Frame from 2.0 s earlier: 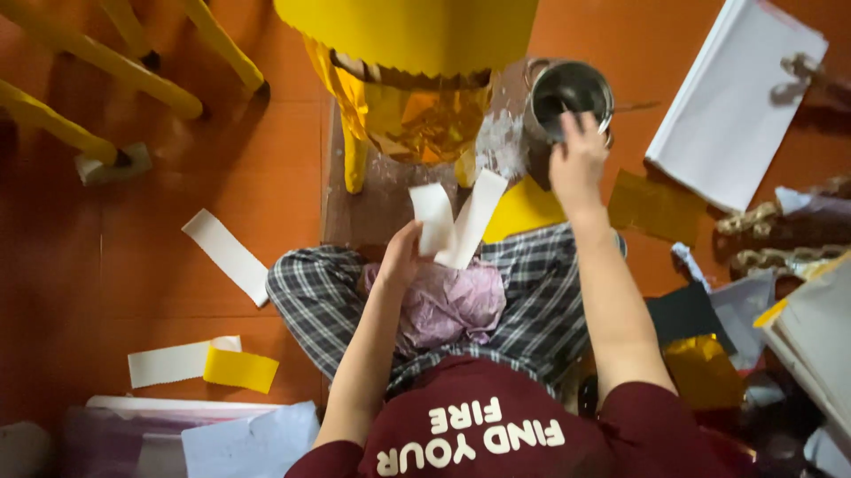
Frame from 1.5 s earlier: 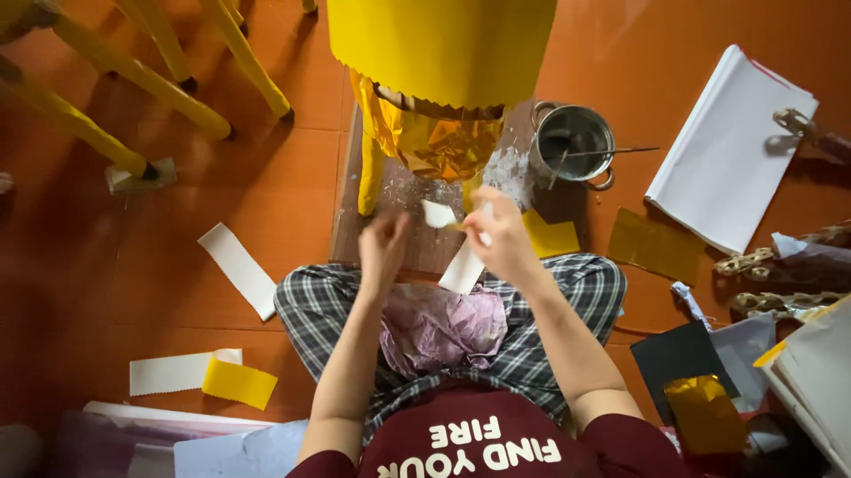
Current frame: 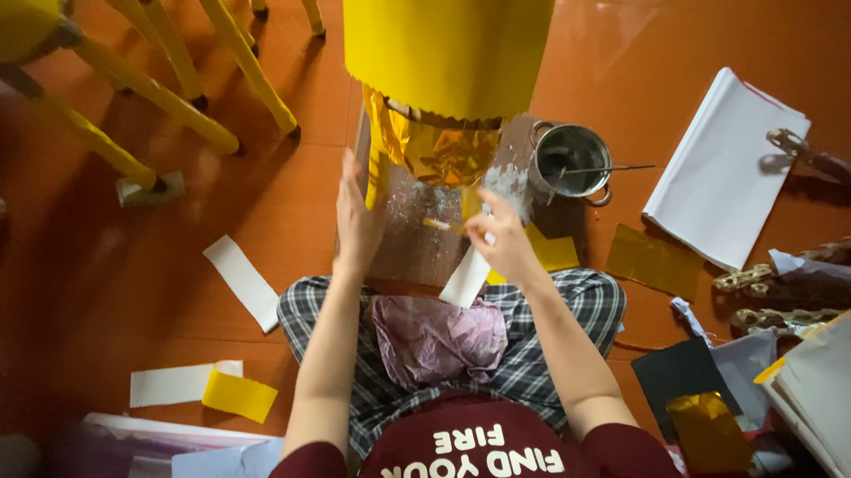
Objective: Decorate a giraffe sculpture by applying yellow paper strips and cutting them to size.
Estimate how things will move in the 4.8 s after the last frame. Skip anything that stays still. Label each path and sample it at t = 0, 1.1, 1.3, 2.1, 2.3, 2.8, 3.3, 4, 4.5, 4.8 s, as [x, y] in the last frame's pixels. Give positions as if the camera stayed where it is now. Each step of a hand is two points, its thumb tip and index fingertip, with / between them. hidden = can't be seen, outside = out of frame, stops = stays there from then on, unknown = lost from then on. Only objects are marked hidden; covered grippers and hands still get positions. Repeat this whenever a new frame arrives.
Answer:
yellow paper giraffe sculpture: [439, 93] [439, 93] outside [451, 8] [447, 9] [443, 2] outside outside [467, 9] [454, 10]
yellow paper strip with white back: [437, 224] [471, 27] [462, 28] [455, 39] [450, 32] [442, 25] hidden hidden hidden hidden
left hand: [390, 198]/[358, 158] outside/[323, 6] outside/[355, 3] outside outside outside outside [341, 59]/outside [380, 42]/outside [372, 45]/outside
right hand: [469, 232]/[464, 230] [589, 40]/[579, 52] [561, 33]/[546, 39] [534, 35]/[508, 73] [527, 40]/[495, 56] [505, 37]/[477, 35] [467, 59]/[468, 36] [539, 53]/outside [553, 102]/[565, 76] [554, 174]/[573, 170]

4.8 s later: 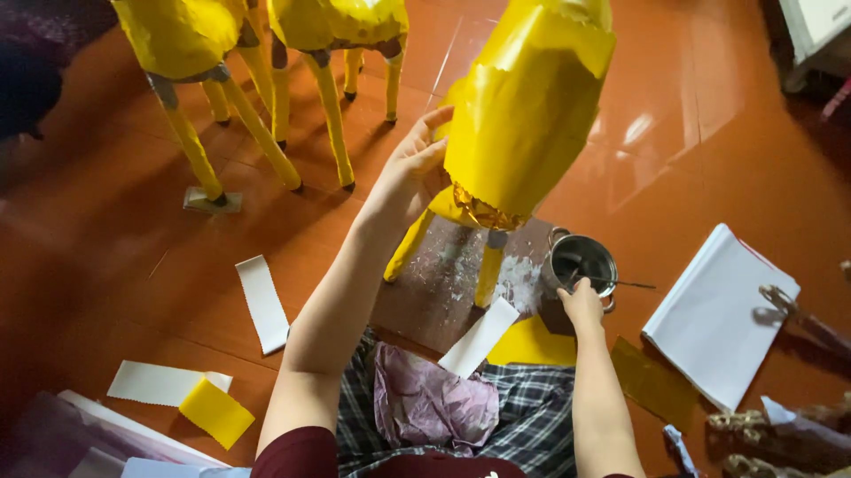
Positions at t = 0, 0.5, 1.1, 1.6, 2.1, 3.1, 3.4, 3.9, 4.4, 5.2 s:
yellow paper giraffe sculpture: [512, 133] [518, 130] [541, 130] [527, 134] [520, 138] [518, 142] [521, 143] [519, 138] [544, 131] [547, 130]
thin dark glue brush: [574, 276] [565, 286] [497, 278] [469, 248] [468, 254] [465, 266] [468, 268] [595, 275] [604, 294] [604, 294]
left hand: [447, 140]/[448, 107] [451, 139]/[445, 106] [442, 138]/[441, 109] [456, 170]/[471, 113] [462, 162]/[464, 108] [471, 165]/[468, 109] [467, 164]/[467, 112] [439, 134]/[452, 118] [455, 96]/[493, 137] [504, 108]/[515, 104]
right hand: [557, 287]/[575, 288] [574, 303]/[573, 300] [510, 331]/[498, 325] [476, 269]/[458, 258] [479, 257]/[458, 249] [461, 264]/[451, 262] [467, 276]/[461, 260] [598, 302]/[596, 299] [703, 78]/[679, 20] [720, 13]/outside

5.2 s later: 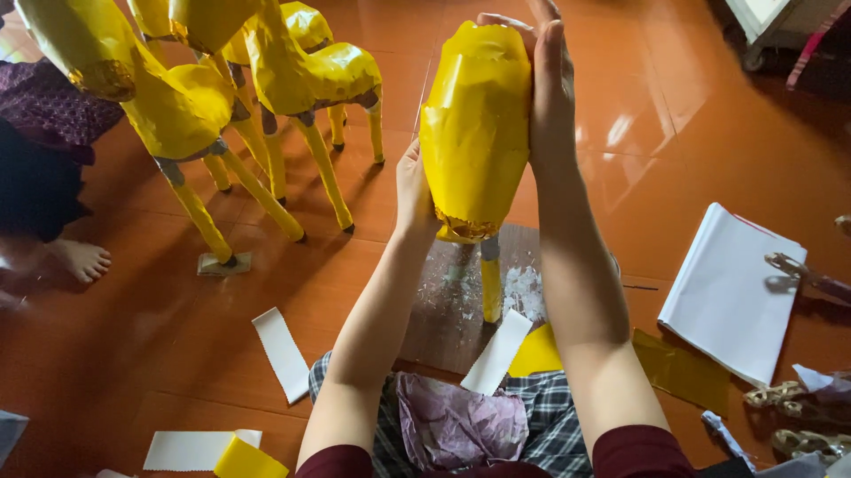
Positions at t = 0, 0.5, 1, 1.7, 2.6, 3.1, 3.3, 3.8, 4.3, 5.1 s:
yellow paper giraffe sculpture: [475, 149] [464, 148] [457, 141] [452, 142] [466, 148] [464, 142] [463, 140] [452, 142] [440, 144] [419, 161]
left hand: [438, 138]/[448, 133] [430, 144]/[417, 145] [392, 142]/[406, 114] [372, 155]/[417, 136] [402, 187]/[424, 162] [440, 219]/[399, 153] [429, 222]/[401, 154] [436, 216]/[396, 157] [404, 215]/[406, 173] [337, 182]/[374, 153]
right hand: [556, 35]/outside [562, 36]/[495, 16] [528, 161]/[531, 110] [533, 185]/[531, 133] [519, 200]/[534, 155] [463, 218]/[516, 179] [458, 221]/[510, 169] [458, 218]/[509, 171] [502, 207]/[497, 171] [466, 235]/[483, 183]

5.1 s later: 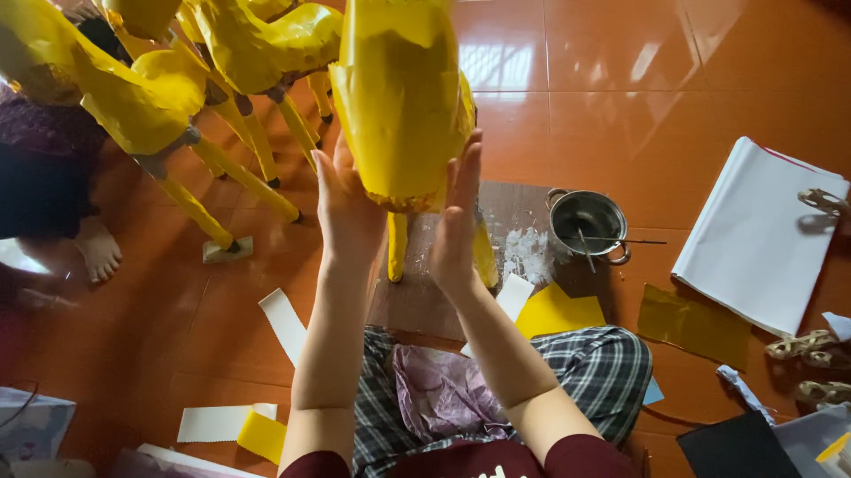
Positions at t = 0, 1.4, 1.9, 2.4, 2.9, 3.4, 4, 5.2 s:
yellow paper giraffe sculpture: [402, 119] [387, 157] [398, 137] [478, 176] [488, 182] [492, 200] stops
white-backed paper strip: [508, 303] [508, 303] [508, 303] [508, 303] [508, 303] [508, 303] [508, 303] [485, 324]
left hand: [314, 155]/[355, 113] [475, 212]/[448, 195] [400, 212]/[396, 201] [428, 245]/[429, 204] [423, 269]/[402, 239] [424, 267]/[403, 237] [467, 335]/[469, 328] [466, 372]/[457, 345]
right hand: [461, 206]/[479, 139] [554, 302]/[544, 292] [534, 306]/[546, 286] [525, 268]/[532, 261] [527, 279]/[537, 265] [535, 292]/[552, 274] [486, 357]/[499, 347] [705, 469]/[703, 475]

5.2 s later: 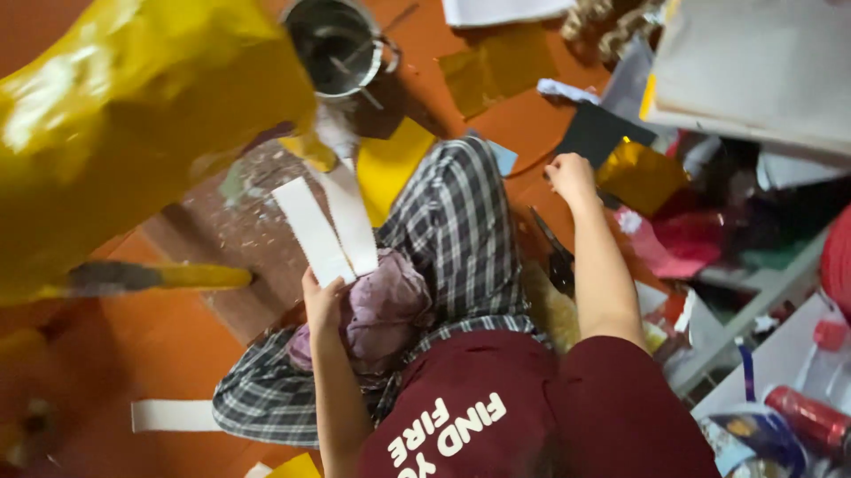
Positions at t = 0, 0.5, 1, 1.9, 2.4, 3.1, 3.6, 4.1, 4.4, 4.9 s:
thin dark glue brush: [356, 82] [356, 82] [356, 82] [356, 82] [356, 82] [356, 82] [356, 82] [356, 82] [356, 82] [352, 103]
black-handled scissors: [555, 252] [555, 246] [527, 213] [288, 326] [295, 327] [293, 348] [416, 257] hidden hidden hidden
white-backed paper strip: [314, 231] [305, 223] [295, 230] [294, 250] [302, 245] [314, 240] stops
left hand: [343, 276]/[316, 260] [328, 271]/[310, 263] [306, 270]/[287, 259] [296, 288]/[280, 272] [306, 284]/[292, 268] [314, 278]/[303, 263] [287, 287]/[294, 285] [299, 274]/[305, 270] [290, 284]/[292, 280] [286, 290]/[287, 279]
right hand: [548, 172]/[549, 176] [569, 271]/[574, 244] [526, 234]/[543, 208] [341, 313]/[339, 294] [347, 316]/[345, 291] [342, 311]/[340, 289] [447, 220]/[451, 183] [521, 164]/[534, 164] [362, 97]/[371, 81] [363, 105]/[359, 100]

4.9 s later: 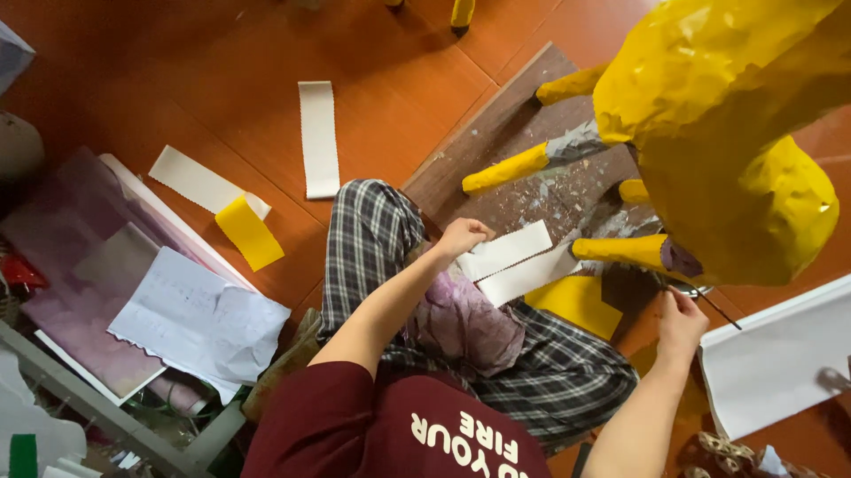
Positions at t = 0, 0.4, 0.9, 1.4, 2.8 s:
thin dark glue brush: [662, 284] [705, 346] [542, 274] [534, 286] [556, 277]
small cut paper piece: [480, 243] [499, 231] [525, 229] [523, 219] [523, 227]
left hand: [484, 239]/[491, 238] [497, 239]/[506, 225] [518, 240]/[531, 210] [512, 226]/[523, 200] [510, 230]/[522, 205]
right hand: [668, 297]/[669, 291] [675, 387]/[670, 373] [558, 329]/[557, 312] [558, 341]/[554, 327] [563, 334]/[567, 317]

